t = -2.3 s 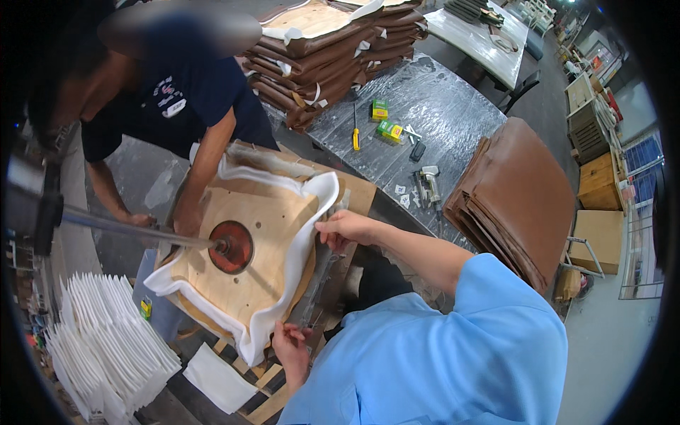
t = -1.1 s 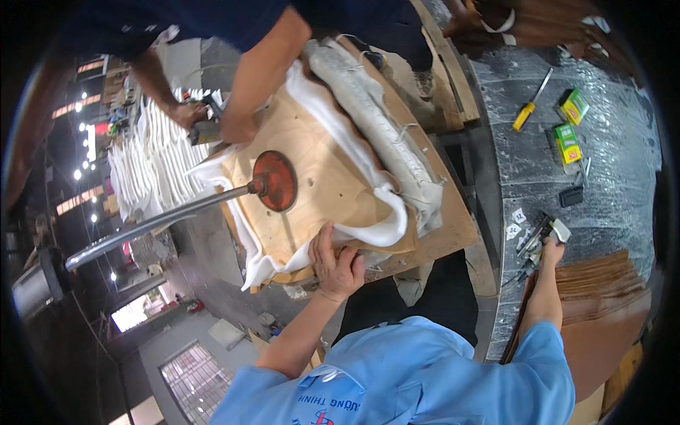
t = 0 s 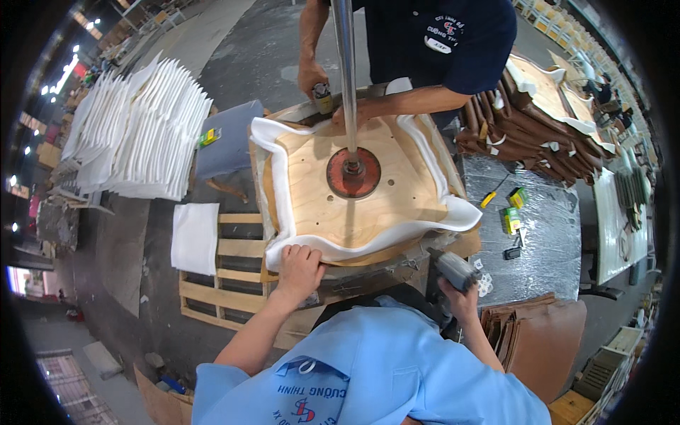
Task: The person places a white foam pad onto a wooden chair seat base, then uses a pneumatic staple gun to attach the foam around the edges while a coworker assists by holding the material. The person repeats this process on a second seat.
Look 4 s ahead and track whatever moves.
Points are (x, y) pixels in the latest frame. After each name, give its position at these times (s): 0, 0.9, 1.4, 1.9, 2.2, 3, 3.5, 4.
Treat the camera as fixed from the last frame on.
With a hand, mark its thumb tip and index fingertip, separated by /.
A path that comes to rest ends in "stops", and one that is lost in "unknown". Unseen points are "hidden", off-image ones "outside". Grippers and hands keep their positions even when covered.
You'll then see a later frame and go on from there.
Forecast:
grey pneumatic staple gun: (452, 274) (437, 258) (435, 258) (438, 258) (440, 257) (451, 253) (449, 248) (447, 247)
left hand: (327, 267)/(321, 255) (411, 253)/(407, 237) (414, 249)/(411, 246) (343, 279)/(340, 263) (352, 263)/(338, 257) (351, 265)/(340, 256) (328, 264)/(322, 257) (325, 271)/(316, 266)
right hand: (440, 281)/(448, 263) (426, 267)/(433, 249) (422, 268)/(431, 249) (426, 267)/(432, 253) (426, 267)/(433, 251) (436, 264)/(440, 252) (437, 259)/(439, 246) (434, 256)/(437, 241)

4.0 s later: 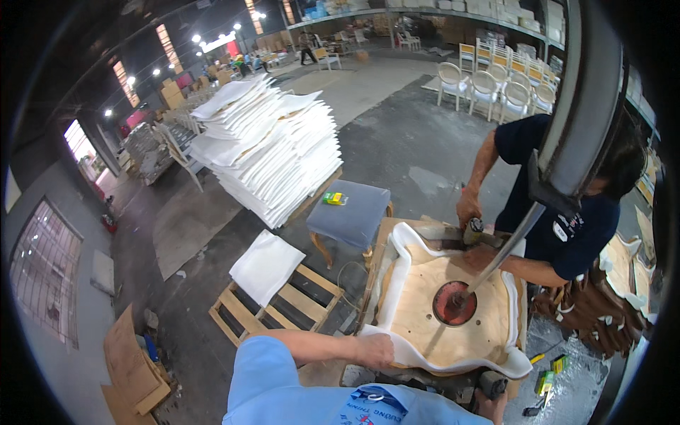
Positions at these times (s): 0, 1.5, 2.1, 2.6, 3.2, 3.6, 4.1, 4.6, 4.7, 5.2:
grey pneumatic staple gun: (491, 387) (500, 407) (488, 389) (504, 369) (505, 361) (498, 363) (495, 356) (503, 364) stops
left hand: (386, 367)/(381, 360) (397, 358)/(392, 371) (471, 370)/(470, 363) (473, 363)/(474, 357) (472, 370)/(479, 352) (475, 366)/(474, 359) (475, 366)/(475, 351) (475, 364)/(471, 358) stops
right hand: (478, 391)/(485, 379) (487, 405)/(490, 401) (476, 389)/(480, 386) (490, 371)/(492, 366) (490, 366)/(498, 357) (486, 369)/(491, 363) (483, 362)/(488, 360) (491, 367)/(493, 366) stops

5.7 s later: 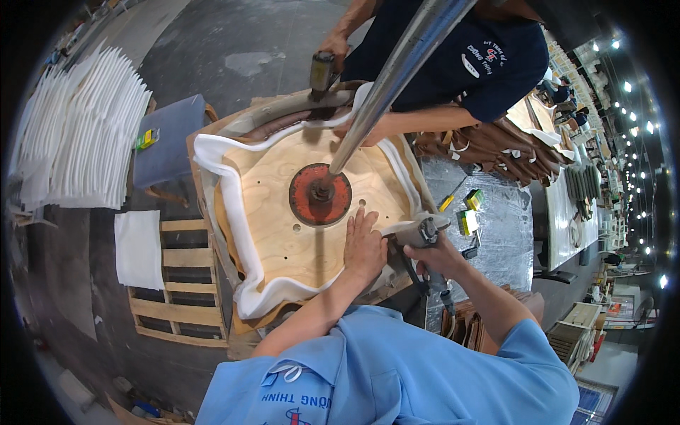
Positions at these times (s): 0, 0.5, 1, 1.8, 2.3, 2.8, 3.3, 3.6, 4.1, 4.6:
grey pneumatic staple gun: (419, 237) (412, 233) (411, 236) (398, 264) (401, 254) (401, 249) (407, 249) (408, 249) (409, 251) (382, 290)
left hand: (385, 241)/(378, 238) (383, 242)/(377, 240) (384, 239)/(378, 239) (333, 301)/(331, 285) (333, 294)/(330, 286) (339, 280)/(329, 280) (343, 286)/(335, 285) (340, 292)/(329, 284) (338, 283)/(330, 279) (339, 274)/(330, 277)
right hand: (405, 248)/(405, 237) (399, 245)/(402, 242) (398, 248)/(399, 242) (386, 275)/(390, 258) (389, 265)/(395, 245) (390, 257)/(398, 244) (392, 259)/(401, 251) (394, 257)/(402, 255) (393, 259)/(401, 251) (363, 298)/(370, 291)

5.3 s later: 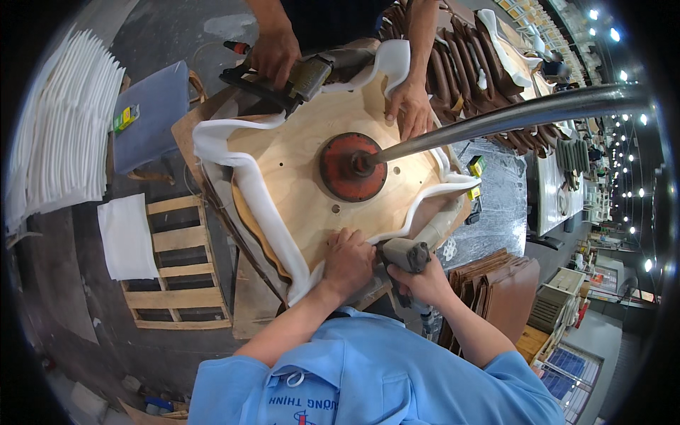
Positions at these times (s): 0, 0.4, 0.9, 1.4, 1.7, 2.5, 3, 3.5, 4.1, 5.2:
grey pneumatic staple gun: (405, 258) (399, 252) (450, 237) (443, 228) (449, 221) (443, 206) (443, 204) (438, 210) (436, 216) (429, 218)
left hand: (374, 250)/(368, 253) (370, 249)/(364, 251) (405, 221)/(398, 212) (405, 218)/(391, 214) (409, 216)/(400, 213) (415, 211)/(408, 209) (412, 217)/(404, 217) (408, 217)/(401, 217) (408, 220)/(402, 221) (390, 229)/(386, 224)
right hand: (391, 268)/(393, 260) (386, 266)/(392, 255) (435, 243)/(437, 237) (432, 237)/(430, 230) (437, 231)/(434, 225) (436, 219)/(433, 211) (435, 218)/(433, 208) (428, 222)/(427, 214) (428, 231)/(426, 221) (418, 234)/(419, 225)

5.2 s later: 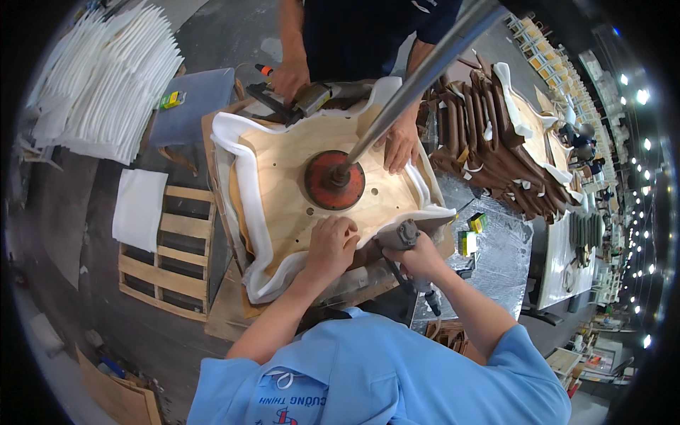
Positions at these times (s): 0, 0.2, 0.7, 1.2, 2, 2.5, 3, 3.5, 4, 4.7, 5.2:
grey pneumatic staple gun: (399, 240) (395, 234) (394, 236) (398, 248) (394, 242) (393, 255) (386, 250) (386, 258) (382, 253) (379, 264) (377, 255)
left hand: (360, 243)/(357, 238) (358, 254)/(357, 241) (367, 254)/(358, 248) (369, 246)/(363, 246) (364, 252)/(357, 245) (364, 249)/(358, 249) (359, 251)/(353, 247) stops
right hand: (384, 252)/(389, 246) (383, 247)/(389, 240) (384, 249)/(390, 241) (386, 260)/(389, 253) (383, 254)/(386, 247) (380, 268)/(383, 258) (373, 262)/(380, 248) (372, 271)/(377, 259) (367, 264)/(375, 250) (364, 274)/(370, 259) (363, 267)/(370, 255)

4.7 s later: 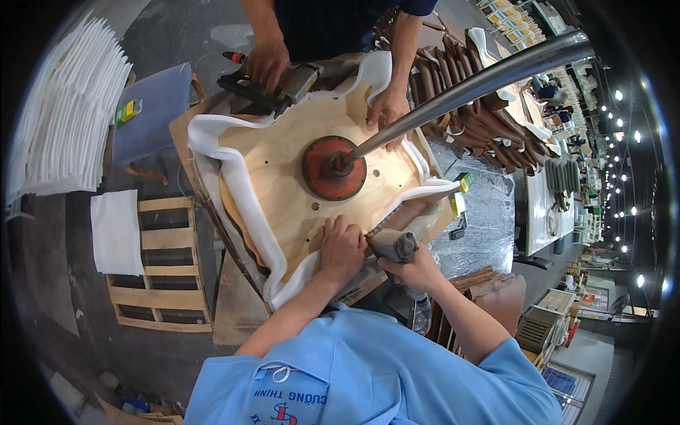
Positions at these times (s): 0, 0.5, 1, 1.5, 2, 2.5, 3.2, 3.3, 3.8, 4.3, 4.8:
grey pneumatic staple gun: (393, 249) (390, 240) (388, 250) (385, 250) (395, 265) (390, 247) (442, 256) (443, 262) (400, 212) (385, 220) (386, 220)
plywood chair seat with white foam and brown cover: (326, 180) (326, 178) (325, 180) (325, 180) (340, 185) (333, 187) (331, 181) (332, 183) (329, 184) (324, 184) (323, 179)
left hand: (362, 239)/(359, 238) (357, 239)/(356, 236) (359, 238)/(356, 238) (350, 228)/(352, 228) (340, 289)/(344, 272) (371, 300)/(368, 274) (290, 276)/(286, 253) (297, 279)/(295, 258) (303, 310)/(305, 299) (282, 263)/(299, 279) (287, 259)/(297, 274)
right hand: (381, 262)/(382, 245) (379, 254)/(381, 241) (376, 264)/(378, 250) (370, 263)/(374, 251) (381, 274)/(392, 248) (384, 256)/(396, 232) (431, 266)/(452, 242) (433, 271)/(456, 247) (390, 220)/(387, 184) (366, 243)/(367, 207) (305, 285)/(325, 268)

